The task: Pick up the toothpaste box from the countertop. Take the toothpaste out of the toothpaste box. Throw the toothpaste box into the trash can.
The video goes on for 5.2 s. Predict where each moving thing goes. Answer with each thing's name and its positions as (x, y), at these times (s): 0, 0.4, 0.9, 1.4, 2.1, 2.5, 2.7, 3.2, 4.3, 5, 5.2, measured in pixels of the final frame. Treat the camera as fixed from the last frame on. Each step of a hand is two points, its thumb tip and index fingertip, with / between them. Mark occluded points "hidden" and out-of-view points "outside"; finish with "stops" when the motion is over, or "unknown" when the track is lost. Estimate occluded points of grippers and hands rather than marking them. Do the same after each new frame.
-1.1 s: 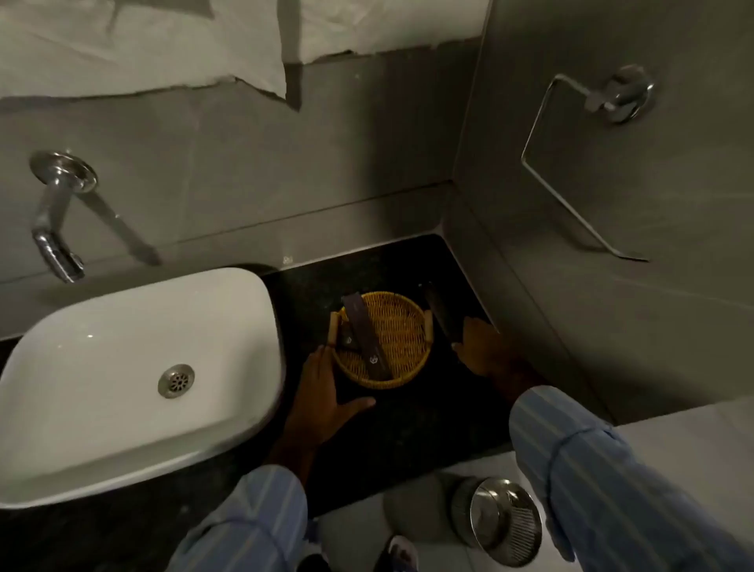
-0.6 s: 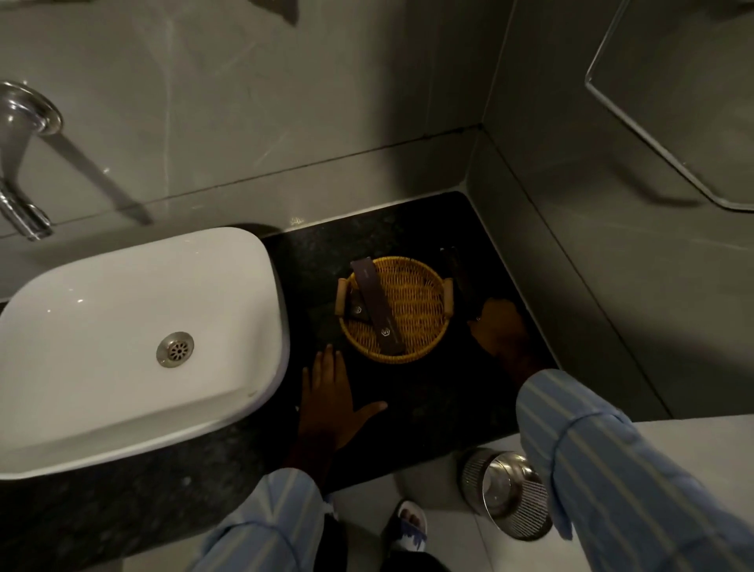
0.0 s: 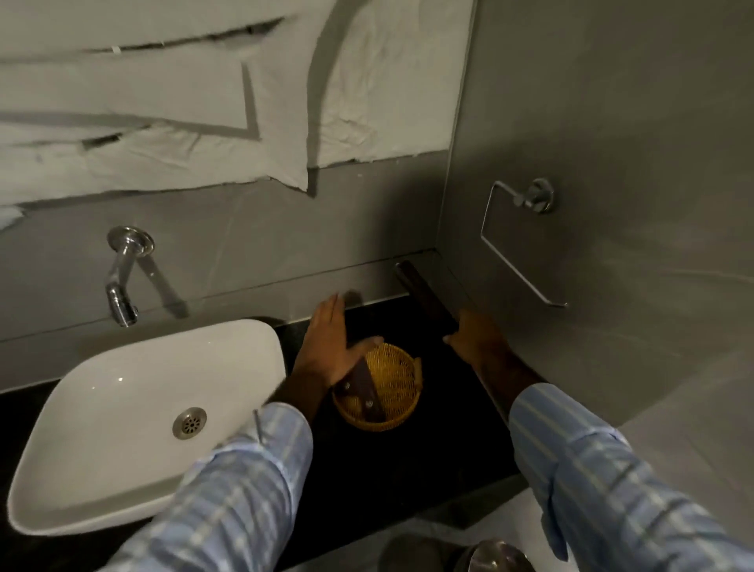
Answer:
long dark brown toothpaste box: (428, 300) (422, 232) (422, 162) (417, 136) (423, 66) (425, 26) (438, 43) (482, 22) (454, 300) (508, 489) (524, 558)
small red and blue toothpaste tube: hidden hidden hidden hidden hidden (355, 143) (370, 131) (346, 144) (384, 326) (467, 498) (488, 537)
white toothbrush: hidden hidden hidden hidden hidden hidden hidden (349, 119) (395, 286) (476, 462) (500, 498)
left hand: (379, 330)/(340, 291) (374, 191)/(376, 196) (355, 116)/(362, 116) (353, 99)/(346, 100) (322, 113)/(335, 114) (349, 119)/(358, 122) (363, 131)/(368, 123) (341, 132)/(338, 129) (389, 313)/(383, 315) (473, 494)/(467, 487) (491, 532)/(485, 524)
right hand: (445, 335)/(457, 317) (451, 275)/(457, 259) (474, 198)/(477, 173) (428, 125)/(426, 148) (416, 43)/(416, 43) outside (436, 5)/(442, 16) outside (456, 302)/(453, 305) (542, 505)/(538, 515) (563, 563)/outside

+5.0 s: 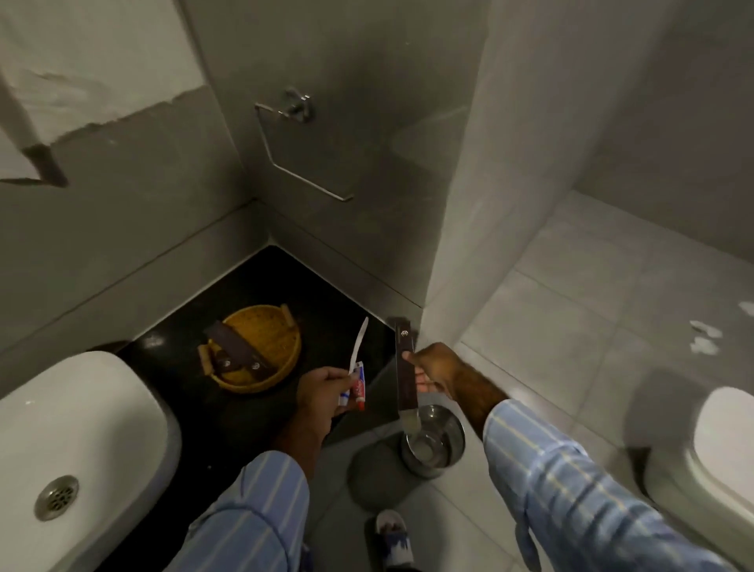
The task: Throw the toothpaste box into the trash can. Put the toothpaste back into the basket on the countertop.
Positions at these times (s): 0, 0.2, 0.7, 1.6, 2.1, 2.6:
long dark brown toothpaste box: (405, 367) (435, 407) (458, 445) (424, 446) stops
small red and blue toothpaste tube: (358, 387) (386, 404) (405, 416) (334, 341) (281, 307) (265, 317)
white toothbrush: (355, 356) (385, 372) (405, 387) (314, 323) (221, 312) (245, 320)
left hand: (361, 381)/(355, 379) (387, 399)/(381, 397) (405, 411)/(400, 407) (312, 342)/(309, 342) (210, 304)/(213, 306) (233, 302)/(231, 305)
right hand: (409, 357)/(411, 367) (440, 387)/(444, 399) (470, 414)/(475, 423) (339, 350)/(339, 352) (289, 303)/(289, 294) (264, 299)/(269, 300)

